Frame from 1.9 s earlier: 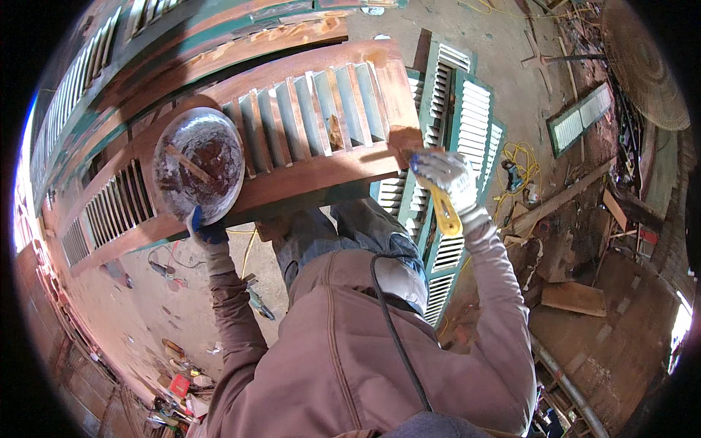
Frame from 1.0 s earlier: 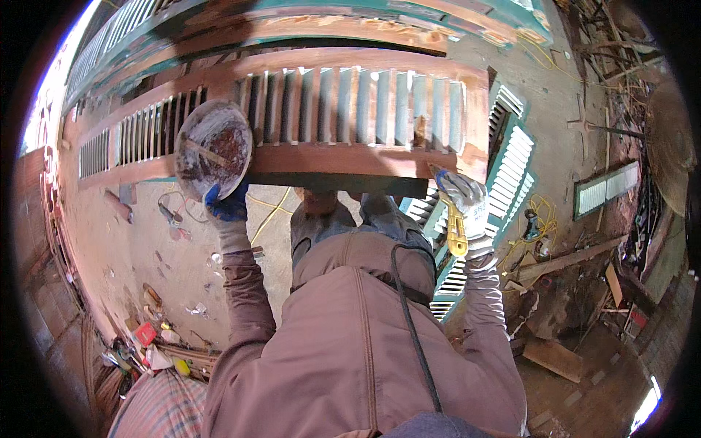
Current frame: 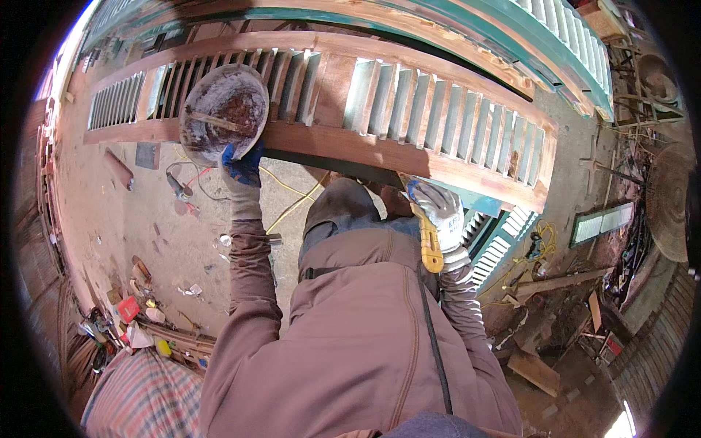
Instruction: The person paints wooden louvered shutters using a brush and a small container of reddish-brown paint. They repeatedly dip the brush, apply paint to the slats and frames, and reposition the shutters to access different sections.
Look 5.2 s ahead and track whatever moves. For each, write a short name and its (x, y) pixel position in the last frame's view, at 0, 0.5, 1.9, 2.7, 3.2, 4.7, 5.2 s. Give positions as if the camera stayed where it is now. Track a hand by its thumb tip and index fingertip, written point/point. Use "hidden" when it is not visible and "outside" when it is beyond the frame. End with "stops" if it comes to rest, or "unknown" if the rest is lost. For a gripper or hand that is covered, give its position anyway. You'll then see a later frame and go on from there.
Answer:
round metal bowl of reddish-brown paint: (225, 115) (229, 115) (226, 119) (150, 113) stops
yellow-handled scraper: (426, 230) (394, 220) (403, 206) (304, 210) (332, 173) (329, 185) (344, 116)
left hand: (227, 149)/(234, 134) (236, 156)/(234, 140) (200, 147)/(222, 131) (142, 141)/(152, 128) stops
right hand: (416, 210)/(413, 193) (385, 206)/(383, 180) (388, 188)/(387, 169) (299, 188)/(306, 166) (331, 156)/(336, 138) (329, 168)/(336, 150) (341, 101)/(341, 84)

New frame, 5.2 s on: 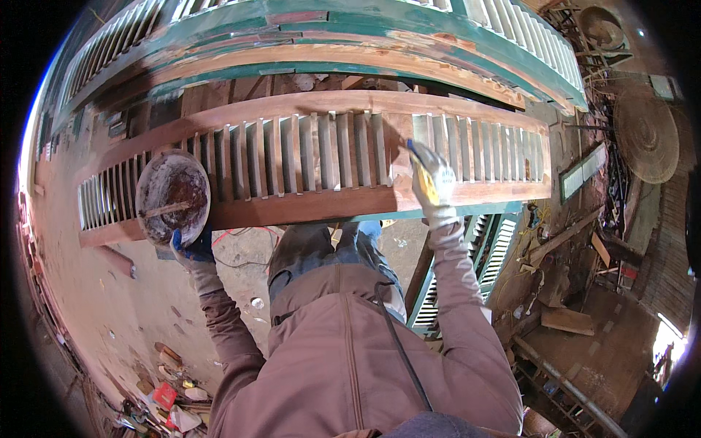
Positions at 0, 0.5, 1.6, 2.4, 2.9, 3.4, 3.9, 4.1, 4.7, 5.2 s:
round metal bowl of reddish-brown paint: (173, 199) (174, 203) (158, 251) (177, 260) (191, 255) (198, 255) (208, 265) (211, 267) (211, 274) (213, 255)
yellow-handled scraper: (422, 173) (397, 157) (347, 244) (346, 235) (351, 246) (364, 234) (385, 227) (376, 233) (408, 221) (386, 232)
left hand: (174, 233)/(179, 218) (178, 231)/(182, 216) (175, 285)/(171, 266) (192, 297)/(187, 276) (203, 293)/(201, 273) (214, 296)/(207, 274) (224, 304)/(217, 283) (226, 306)/(219, 283) (228, 312)/(221, 288) (226, 297)/(230, 290)
right hand: (414, 159)/(411, 144) (403, 146)/(398, 134) (333, 227)/(326, 209) (343, 216)/(333, 204) (340, 230)/(332, 215) (356, 220)/(348, 204) (376, 213)/(367, 196) (373, 217)/(364, 201) (395, 209)/(388, 195) (376, 221)/(366, 209)

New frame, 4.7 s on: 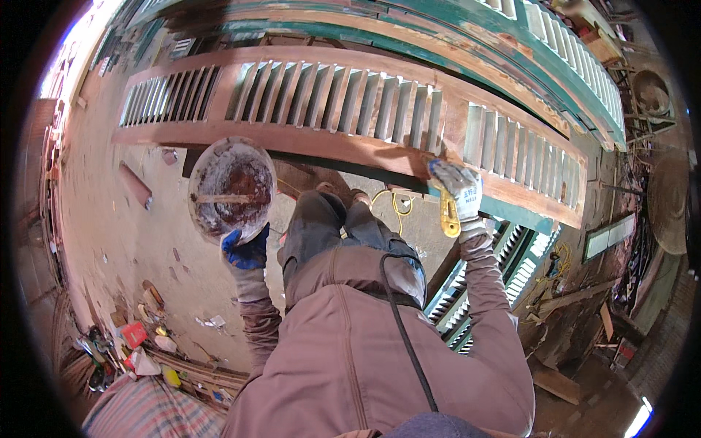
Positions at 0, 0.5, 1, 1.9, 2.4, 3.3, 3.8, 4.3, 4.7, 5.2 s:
round metal bowl of reddish-brown paint: (233, 191) (243, 175) (236, 162) (203, 144) (186, 131) (183, 136) (180, 137) (176, 137) (175, 140) (178, 135)
yellow-handled scraper: (446, 199) (423, 201) (256, 133) (285, 202) (298, 184) (311, 190) (327, 196) (333, 201) (346, 205) (364, 204)
left hand: (235, 234)/(237, 211) (238, 221)/(245, 216) (232, 216)/(232, 201) (187, 191)/(192, 182) (174, 172)/(180, 167) (169, 174)/(176, 170) (171, 173)/(176, 168) (168, 171)/(172, 166) (168, 174)/(174, 168) (169, 170)/(175, 161)
right hand: (435, 185)/(433, 169) (416, 188)/(410, 172) (241, 151)/(254, 146) (276, 182)/(275, 165) (301, 168)/(298, 154) (311, 171)/(310, 158) (321, 172)/(322, 158) (332, 178)/(331, 161) (346, 184)/(344, 170) (360, 181)/(360, 165)

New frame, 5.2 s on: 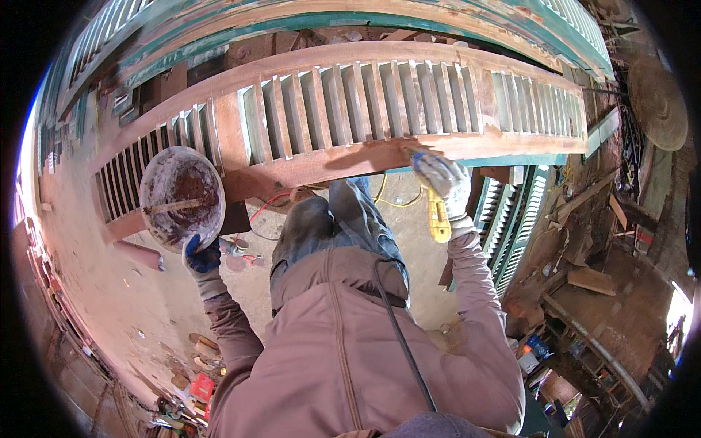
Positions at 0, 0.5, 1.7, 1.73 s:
round metal bowl of reddish-brown paint: (182, 199) (190, 194) (181, 171) (181, 175)
yellow-handled scraper: (435, 199) (421, 195) (323, 128) (322, 131)
left hand: (192, 241)/(193, 228) (198, 239)/(201, 229) (206, 203)/(210, 214) (210, 200)/(210, 212)
right hand: (421, 178)/(418, 163) (411, 180)/(405, 160) (312, 117)/(297, 101) (308, 116)/(293, 99)

